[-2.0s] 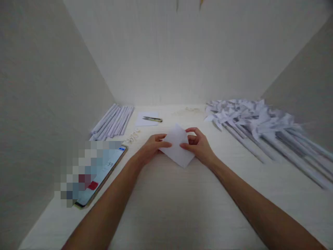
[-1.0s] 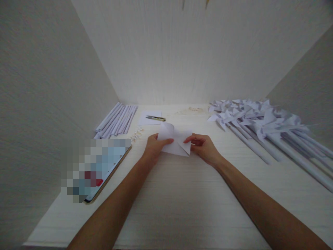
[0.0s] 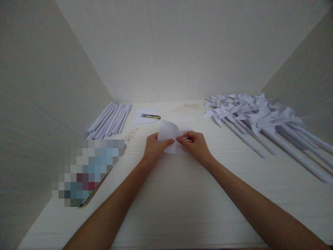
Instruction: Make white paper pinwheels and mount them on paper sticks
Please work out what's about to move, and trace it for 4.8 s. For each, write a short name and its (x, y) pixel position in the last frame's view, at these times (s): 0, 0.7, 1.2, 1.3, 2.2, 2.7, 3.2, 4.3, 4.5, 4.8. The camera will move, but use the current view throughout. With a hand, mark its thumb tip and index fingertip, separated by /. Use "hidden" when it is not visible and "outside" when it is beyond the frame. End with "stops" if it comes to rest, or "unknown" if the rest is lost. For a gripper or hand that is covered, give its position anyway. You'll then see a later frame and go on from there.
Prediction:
white paper pinwheel: (172, 138) (172, 138) (172, 138) (172, 138) (176, 148) (169, 136) (172, 133) (175, 134) stops
left hand: (175, 140)/(172, 136) (176, 140)/(172, 137) (176, 140)/(173, 136) (176, 139)/(172, 136) (177, 146)/(174, 140) (167, 134)/(161, 131) (172, 134)/(169, 133) (175, 136)/(171, 136) stops
right hand: (176, 138)/(179, 141) (176, 138)/(180, 141) (176, 138)/(181, 141) (176, 137)/(182, 138) (177, 145)/(181, 128) (184, 137)/(186, 129) (176, 137)/(175, 139) (176, 136)/(178, 142) stops

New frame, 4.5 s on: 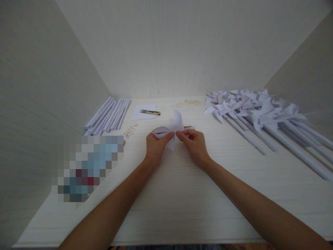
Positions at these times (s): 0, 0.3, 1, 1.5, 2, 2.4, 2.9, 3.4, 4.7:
white paper pinwheel: (175, 129) (175, 129) (176, 133) (179, 146) (179, 146) (166, 131) (167, 131) (170, 128) (175, 127)
left hand: (175, 133)/(172, 133) (175, 133)/(172, 132) (172, 131)/(168, 122) (179, 144)/(173, 130) (177, 144)/(170, 128) (163, 128)/(156, 124) (165, 129)/(158, 124) (169, 130)/(157, 121) (174, 131)/(163, 123)
right hand: (176, 132)/(178, 139) (176, 133)/(179, 137) (180, 132)/(192, 125) (182, 145)/(187, 128) (180, 143)/(187, 127) (176, 143)/(174, 134) (175, 144)/(170, 141) (173, 134)/(174, 137) (176, 131)/(179, 137)

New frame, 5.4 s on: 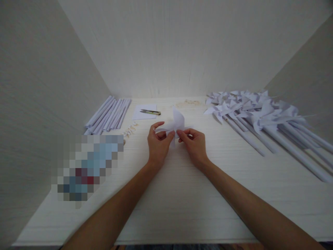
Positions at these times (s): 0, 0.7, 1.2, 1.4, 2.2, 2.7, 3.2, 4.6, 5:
white paper pinwheel: (176, 127) (176, 127) (176, 129) (178, 130) (177, 129) (178, 130) (183, 166) (173, 196) (172, 182)
left hand: (175, 132)/(164, 123) (176, 133)/(165, 123) (174, 135)/(164, 123) (175, 137)/(166, 123) (175, 134)/(163, 123) (175, 134)/(164, 123) (179, 164)/(183, 147) (157, 199)/(185, 178) (159, 185)/(182, 164)
right hand: (177, 131)/(179, 137) (176, 132)/(178, 137) (176, 136)/(186, 124) (176, 135)/(186, 125) (176, 134)/(189, 125) (176, 134)/(189, 126) (185, 125)/(187, 129) (136, 126)/(135, 126) (141, 124)/(138, 123)

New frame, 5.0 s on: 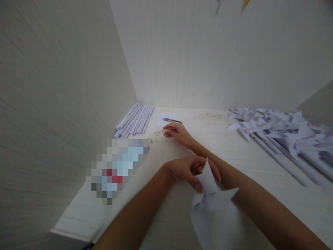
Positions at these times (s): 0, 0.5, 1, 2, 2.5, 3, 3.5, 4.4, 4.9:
white paper pinwheel: (210, 199) (206, 192) (200, 172) (192, 134) (194, 136) (196, 138) stops
small wooden pin: hidden (157, 133) (176, 128) (197, 142) (197, 142) stops
left hand: (198, 200)/(217, 181) (199, 192)/(212, 175) (197, 165)/(200, 152) (192, 140)/(184, 136) (194, 141)/(186, 136) (194, 144)/(188, 135) (193, 145)/(190, 136) (195, 145)/(188, 131) (193, 145)/(187, 132)
right hand: (167, 131)/(165, 130) (158, 133)/(159, 133) (175, 127)/(177, 130) (199, 142)/(198, 150) (199, 142)/(199, 151) (199, 144)/(200, 155) (199, 146)/(199, 155) (201, 146)/(202, 155) (199, 147)/(199, 155)

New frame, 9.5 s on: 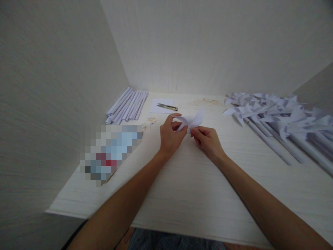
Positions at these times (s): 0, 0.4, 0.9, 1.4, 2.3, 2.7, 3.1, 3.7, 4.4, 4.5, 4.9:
left hand: (186, 127)/(182, 117) (187, 128)/(182, 117) (187, 128)/(182, 117) (186, 128)/(183, 116) (187, 129)/(184, 115) (187, 128)/(184, 113) (186, 128)/(183, 112) (187, 127)/(181, 109) stops

